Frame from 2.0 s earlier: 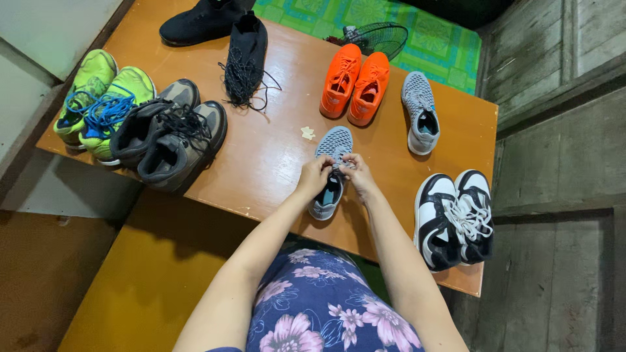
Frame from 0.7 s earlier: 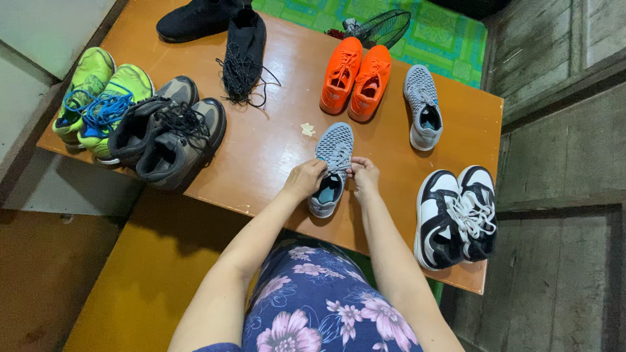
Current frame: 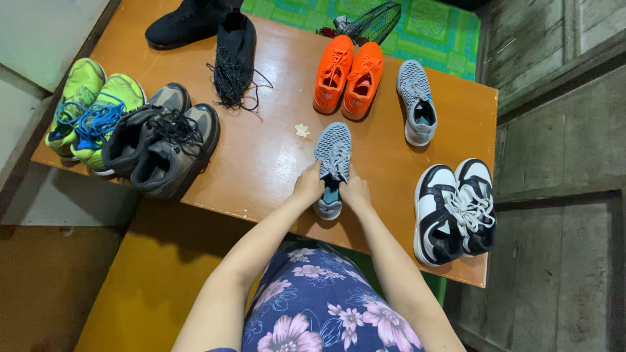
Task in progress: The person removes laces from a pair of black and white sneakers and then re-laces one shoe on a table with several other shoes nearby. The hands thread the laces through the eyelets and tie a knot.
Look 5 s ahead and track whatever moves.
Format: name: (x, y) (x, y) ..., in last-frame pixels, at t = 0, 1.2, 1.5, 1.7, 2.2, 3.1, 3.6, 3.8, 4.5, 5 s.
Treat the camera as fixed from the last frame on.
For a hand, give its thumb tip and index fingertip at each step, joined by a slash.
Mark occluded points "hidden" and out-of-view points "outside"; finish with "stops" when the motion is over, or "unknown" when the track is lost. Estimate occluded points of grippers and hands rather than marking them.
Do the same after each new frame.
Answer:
grey knit sneaker: (333, 168) (378, 150) (402, 124) (419, 102) (409, 93) stops
grey knit sneaker: (418, 103) (421, 99) (437, 105) (455, 104) (443, 100) (435, 108) stops
black and white sneaker: (436, 214) (436, 214) (436, 214) (436, 214) (436, 214) (469, 210) (457, 207) (426, 192) (355, 168) (361, 166)
black and white sneaker: (475, 206) (475, 206) (475, 206) (475, 206) (475, 206) (504, 199) (518, 201) (519, 198) (531, 211) (531, 211)
white shoelace: (460, 210) (460, 210) (460, 210) (460, 210) (460, 210) (460, 210) (460, 210) (460, 210) (460, 210) (378, 157)
left hand: (320, 180)/(319, 158) (374, 190)/(380, 175) (399, 158)/(409, 147) (417, 136)/(427, 127) (413, 114)/(420, 103) (481, 228)/(473, 205) (447, 207)/(445, 194) (410, 184)/(409, 174) (342, 164)/(348, 149) (388, 179)/(379, 151)
right hand: (343, 183)/(353, 162) (421, 139)/(423, 114) (446, 133)/(452, 128) (455, 130)/(462, 125) (432, 128)/(437, 113) (491, 217)/(511, 207) (471, 214)/(484, 204) (442, 196)/(460, 191) (403, 165)/(402, 152) (401, 148)/(393, 142)

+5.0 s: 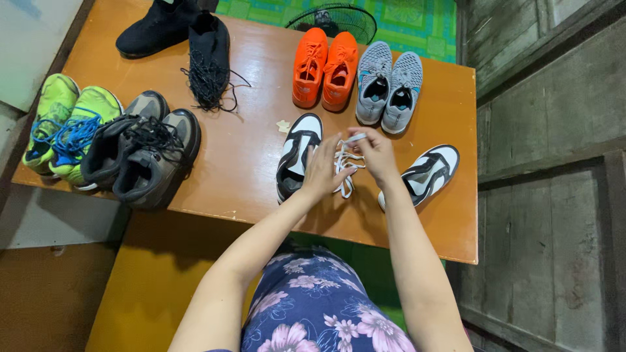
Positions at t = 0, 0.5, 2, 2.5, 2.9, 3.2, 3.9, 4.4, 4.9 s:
white shoelace: (350, 149) (342, 137) (354, 135) (354, 138) (350, 140) (361, 145) (351, 174) (359, 176) (355, 169)
white shoelace: (344, 176) (344, 176) (347, 180) (448, 155) (409, 154) (388, 134) (432, 116) (437, 130) (422, 142)
left hand: (350, 169)/(337, 141) (287, 124)/(294, 127) (300, 107)/(308, 102) (284, 100)/(288, 90) (296, 98)/(306, 90) (351, 129)/(359, 126) (322, 128)/(326, 126) (346, 135)/(355, 136) (358, 160)/(357, 170)
right hand: (360, 136)/(352, 132) (392, 144)/(385, 147) (353, 187)/(352, 181) (452, 154)/(455, 150) (423, 142)/(416, 140) (406, 131)/(396, 131) (467, 112)/(462, 107) (451, 128)/(459, 118) (364, 161)/(355, 141)

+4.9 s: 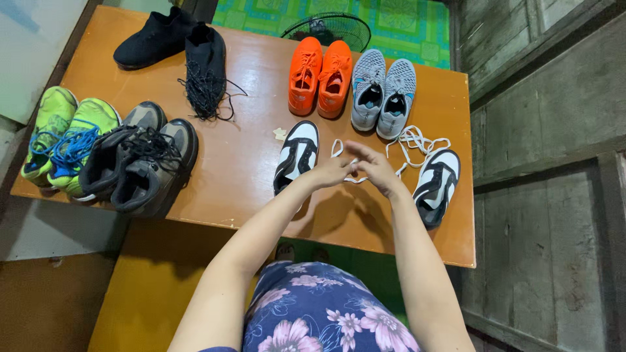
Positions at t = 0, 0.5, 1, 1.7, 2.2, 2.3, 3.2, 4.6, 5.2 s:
black and white sneaker: (295, 162) (297, 167) (306, 172) (300, 176) stops
white shoelace: (350, 174) (338, 177) (346, 179) (352, 206) stops
left hand: (353, 165)/(352, 175) (300, 166)/(297, 147) (288, 165)/(297, 156) (307, 189)/(307, 183) (317, 177)/(316, 175) (324, 175)/(321, 167) (319, 163)/(322, 167) (316, 178)/(318, 183) (317, 177)/(317, 182)
right hand: (359, 166)/(350, 146) (354, 162)/(351, 164) (364, 163)/(361, 160) (354, 170)/(346, 166) (342, 170)/(338, 167) (339, 171)/(334, 168) (331, 169)/(333, 166) (334, 174)/(335, 172) (328, 175)/(328, 172)

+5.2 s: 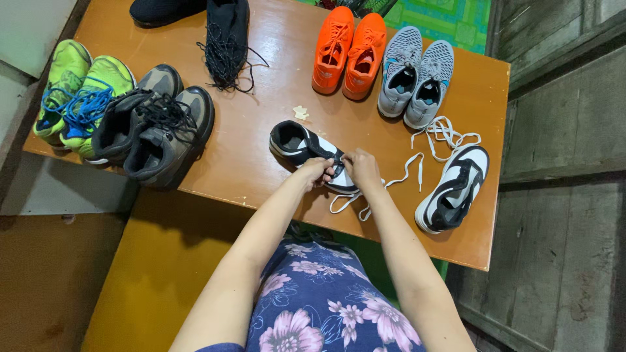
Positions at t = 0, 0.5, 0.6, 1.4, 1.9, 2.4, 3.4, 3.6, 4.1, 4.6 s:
right hand: (344, 161)/(344, 158) (343, 161)/(341, 158) (343, 159)/(343, 157) (343, 153)/(346, 145) (343, 157)/(345, 153) stops

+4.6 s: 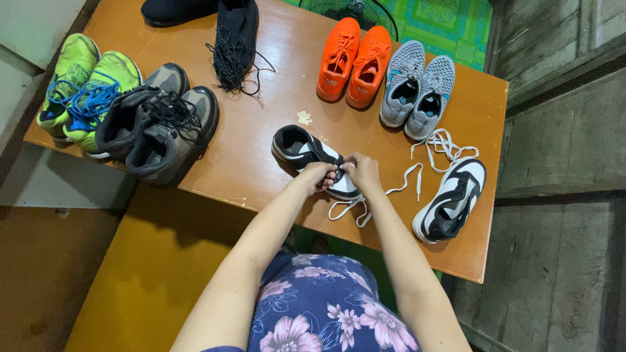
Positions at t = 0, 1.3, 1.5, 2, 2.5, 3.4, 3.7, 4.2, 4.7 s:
left hand: (334, 167)/(333, 171) (335, 168)/(333, 172) (334, 170)/(334, 172) (333, 170)/(335, 173) (331, 168)/(336, 172) (334, 170)/(331, 166) (335, 171)/(330, 167) (333, 173)/(327, 168) (321, 164)/(318, 159)

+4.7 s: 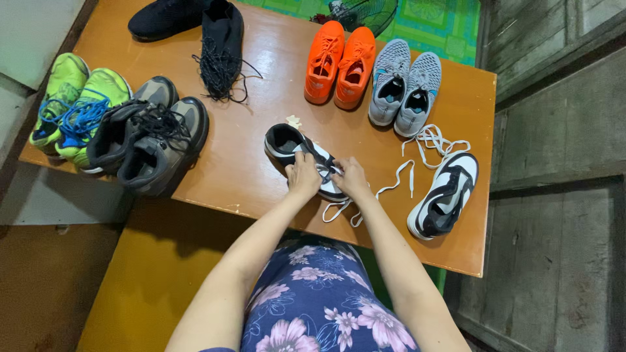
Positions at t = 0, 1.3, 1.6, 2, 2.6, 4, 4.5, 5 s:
white shoelace: (356, 205) (324, 151) (339, 164) (376, 143) (381, 150) (357, 148) stops
left hand: (314, 165)/(311, 160) (267, 89)/(274, 96) (276, 100)/(275, 95) (281, 98)/(266, 86) (311, 169)/(314, 161) (325, 174)/(330, 168) (324, 163)/(329, 166) (323, 167)/(329, 165)
right hand: (333, 175)/(336, 162) (333, 166)/(338, 158) (353, 159)/(353, 153) (454, 123)/(452, 114) (411, 182)/(412, 183) (339, 173)/(341, 169) stops

